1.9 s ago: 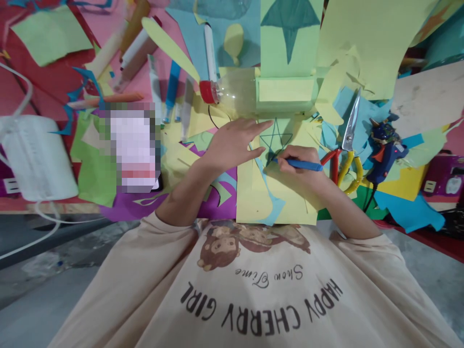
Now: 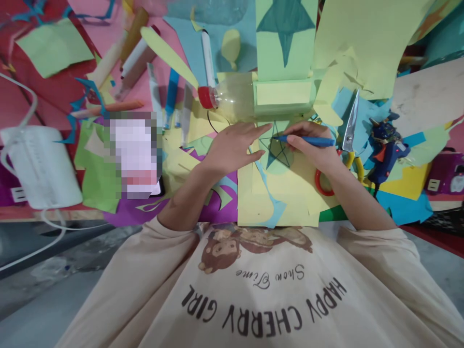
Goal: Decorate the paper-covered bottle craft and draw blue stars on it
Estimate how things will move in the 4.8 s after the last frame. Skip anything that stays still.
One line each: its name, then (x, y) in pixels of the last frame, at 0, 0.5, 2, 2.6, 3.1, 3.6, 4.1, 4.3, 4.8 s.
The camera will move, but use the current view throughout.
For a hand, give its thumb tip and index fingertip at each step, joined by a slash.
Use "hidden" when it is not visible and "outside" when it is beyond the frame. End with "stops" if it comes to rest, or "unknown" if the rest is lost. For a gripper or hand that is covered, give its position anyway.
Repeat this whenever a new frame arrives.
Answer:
blue marker pen: (308, 141) (306, 143) (305, 144) (301, 151) (307, 143) (303, 146) (302, 151) (303, 149) (306, 144)
right hand: (283, 136)/(283, 137) (280, 138)/(287, 145) (282, 140)/(289, 148) (280, 150)/(288, 158) (284, 137)/(289, 145) (281, 143)/(289, 150) (280, 149)/(289, 157) (280, 146)/(289, 154) (283, 137)/(288, 145)

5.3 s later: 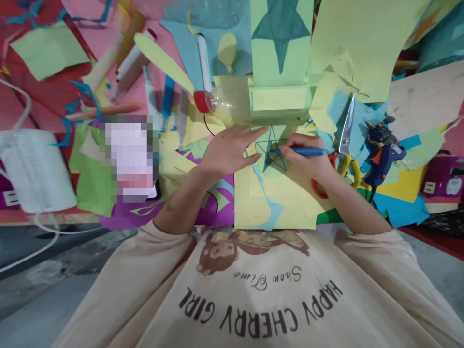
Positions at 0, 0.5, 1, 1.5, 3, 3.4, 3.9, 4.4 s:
right hand: (279, 149)/(287, 156) (278, 149)/(286, 157) (281, 142)/(285, 148) (281, 149)/(288, 157) (282, 141)/(287, 149) (281, 146)/(288, 154) (281, 152)/(289, 161) (285, 145)/(280, 149)

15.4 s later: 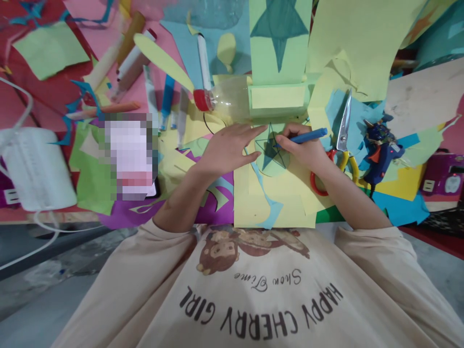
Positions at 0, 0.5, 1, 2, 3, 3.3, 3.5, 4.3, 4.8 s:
right hand: (273, 136)/(287, 145) (272, 140)/(288, 147) (278, 142)/(292, 147) (279, 144)/(291, 148) (276, 144)/(292, 148) (270, 135)/(286, 144) (268, 137)/(284, 145) (271, 135)/(288, 144) (275, 138)/(290, 145)

